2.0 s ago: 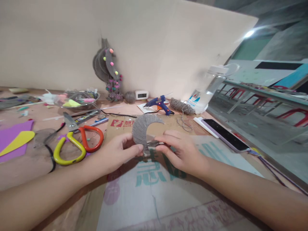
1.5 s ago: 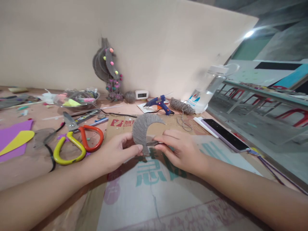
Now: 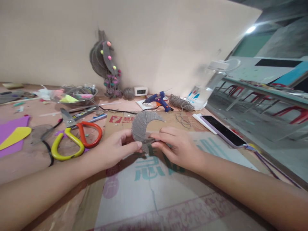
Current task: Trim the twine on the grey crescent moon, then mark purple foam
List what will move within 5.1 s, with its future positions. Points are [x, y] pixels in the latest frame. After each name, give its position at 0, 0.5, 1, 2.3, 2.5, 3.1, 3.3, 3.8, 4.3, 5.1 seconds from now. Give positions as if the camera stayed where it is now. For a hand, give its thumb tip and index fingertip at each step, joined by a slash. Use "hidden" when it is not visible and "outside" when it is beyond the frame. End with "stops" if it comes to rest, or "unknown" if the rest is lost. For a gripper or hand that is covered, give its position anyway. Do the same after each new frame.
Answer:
grey twine-wrapped crescent moon: [140, 125] [144, 127] [147, 129] [147, 131] [147, 127] [148, 152] [143, 159] [142, 165] [141, 173] [140, 174]
small metal thread snips: [151, 141] [164, 141] [164, 143] [163, 142] [162, 143] [166, 146] [162, 151] [161, 142] [160, 141] [159, 140]
left hand: [144, 144]/[148, 145] [147, 147]/[146, 150] [146, 146]/[146, 154] [144, 143]/[142, 150] [144, 144]/[143, 143] [142, 135]/[138, 143] [145, 140]/[143, 150] [147, 146]/[139, 157] [148, 148]/[137, 157] [149, 149]/[138, 157]
right hand: [154, 144]/[149, 138] [149, 146]/[154, 144] [151, 143]/[157, 151] [149, 145]/[155, 147] [150, 145]/[152, 147] [149, 146]/[156, 154] [146, 158]/[153, 162] [150, 143]/[151, 144] [148, 143]/[152, 147] [147, 146]/[151, 146]

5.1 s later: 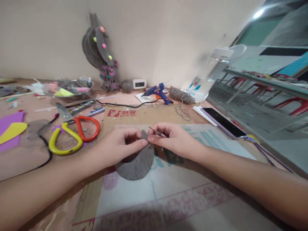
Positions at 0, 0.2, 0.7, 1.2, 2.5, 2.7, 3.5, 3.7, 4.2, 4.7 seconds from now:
grey twine-wrapped crescent moon: [140, 166] [139, 165] [142, 159] [140, 165] [144, 158] [145, 162] [148, 160] [149, 161] [149, 163] [150, 130]
small metal thread snips: [158, 133] [160, 130] [165, 131] [162, 135] [163, 138] [161, 140] [164, 138] [164, 135] [164, 136] [171, 137]
left hand: [148, 141]/[137, 150] [147, 141]/[136, 150] [146, 139]/[142, 146] [147, 142]/[137, 151] [144, 134]/[142, 134] [142, 132]/[145, 130] [144, 135]/[141, 143] [145, 137]/[142, 142] [146, 140]/[142, 145] [139, 127]/[134, 128]
right hand: [146, 138]/[150, 139] [148, 134]/[151, 138] [152, 133]/[149, 128] [148, 139]/[151, 140] [149, 140]/[153, 145] [148, 142]/[154, 147] [150, 140]/[154, 144] [149, 137]/[154, 143] [149, 140]/[150, 141] [159, 133]/[153, 128]

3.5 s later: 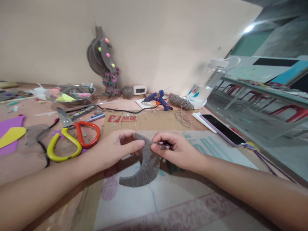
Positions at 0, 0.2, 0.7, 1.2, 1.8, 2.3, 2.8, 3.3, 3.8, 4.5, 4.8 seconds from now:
grey twine-wrapped crescent moon: [149, 169] [149, 169] [149, 172] [151, 137] [145, 126] [150, 124] [145, 127] [147, 125] [148, 123] [145, 118] [147, 118]
small metal thread snips: [165, 146] [165, 142] [165, 143] [172, 144] [177, 144] [168, 141] [168, 141] [170, 134] [170, 132] [161, 134] [157, 138]
left hand: [145, 142]/[141, 150] [145, 144]/[143, 149] [147, 147]/[142, 152] [140, 134]/[135, 135] [149, 149]/[140, 158] [146, 142]/[139, 156] [148, 153]/[141, 156] [149, 151]/[143, 157] [149, 150]/[149, 154] [145, 144]/[142, 147] [144, 145]/[141, 149]
right hand: [151, 148]/[155, 151] [150, 144]/[155, 150] [150, 147]/[151, 148] [159, 140]/[154, 135] [160, 138]/[155, 123] [151, 140]/[158, 147] [151, 140]/[157, 144] [152, 136]/[156, 145] [153, 134]/[157, 146] [161, 140]/[155, 131] [159, 140]/[156, 136]

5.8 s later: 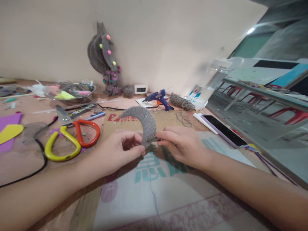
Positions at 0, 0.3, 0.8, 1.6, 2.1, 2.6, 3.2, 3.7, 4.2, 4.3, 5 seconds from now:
grey twine-wrapped crescent moon: [148, 121] [150, 119] [150, 119] [149, 121] [151, 119] [153, 124] [151, 124] [156, 120] [153, 122] [153, 122] [154, 119]
small metal thread snips: [156, 139] [158, 136] [157, 138] [158, 140] [159, 137] [166, 141] [160, 144] [168, 132] stops
left hand: [146, 149]/[144, 152] [145, 146]/[143, 148] [145, 147]/[145, 149] [146, 148]/[144, 152] [145, 146]/[146, 149] [149, 146]/[145, 157] [150, 143]/[150, 146] [135, 129]/[139, 134] [147, 144]/[141, 158] [147, 142]/[140, 156] [147, 145]/[143, 151]
right hand: [161, 139]/[156, 137] [160, 142]/[158, 133] [158, 142]/[161, 135] [158, 142]/[160, 139] [161, 142]/[162, 133] [155, 142]/[166, 148] [160, 144]/[164, 147] [158, 133]/[167, 141] [155, 135]/[161, 144] stops

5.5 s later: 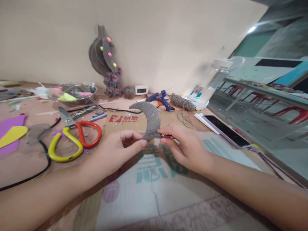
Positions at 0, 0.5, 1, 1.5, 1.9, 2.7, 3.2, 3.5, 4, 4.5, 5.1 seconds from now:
grey twine-wrapped crescent moon: [153, 118] [150, 120] [149, 120] [151, 120] [152, 120] [151, 124] [155, 120] [154, 120] [151, 122] stops
small metal thread snips: [161, 135] [160, 137] [159, 137] [155, 138] [157, 139] [157, 140] [162, 136] [160, 137] [159, 139] [160, 136] [156, 139]

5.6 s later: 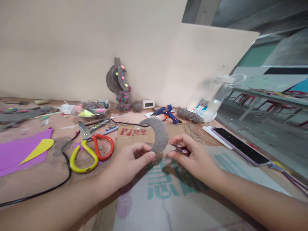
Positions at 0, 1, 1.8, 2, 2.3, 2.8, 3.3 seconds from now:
grey twine-wrapped crescent moon: [161, 133] [161, 143] [160, 141] [157, 140] [155, 139] [152, 137] [156, 136]
small metal thread snips: [180, 149] [175, 152] [174, 151] [185, 139] [188, 143] [175, 132] [169, 135]
left hand: [156, 154]/[155, 158] [157, 158]/[150, 171] [158, 157]/[151, 166] [155, 150]/[149, 161] [153, 148]/[147, 159] [153, 148]/[148, 159] [155, 153]/[153, 155]
right hand: [169, 150]/[173, 148] [164, 152]/[175, 161] [162, 152]/[163, 159] [175, 146]/[173, 152] [178, 151]/[181, 157] [165, 137]/[166, 145] [158, 137]/[162, 146]

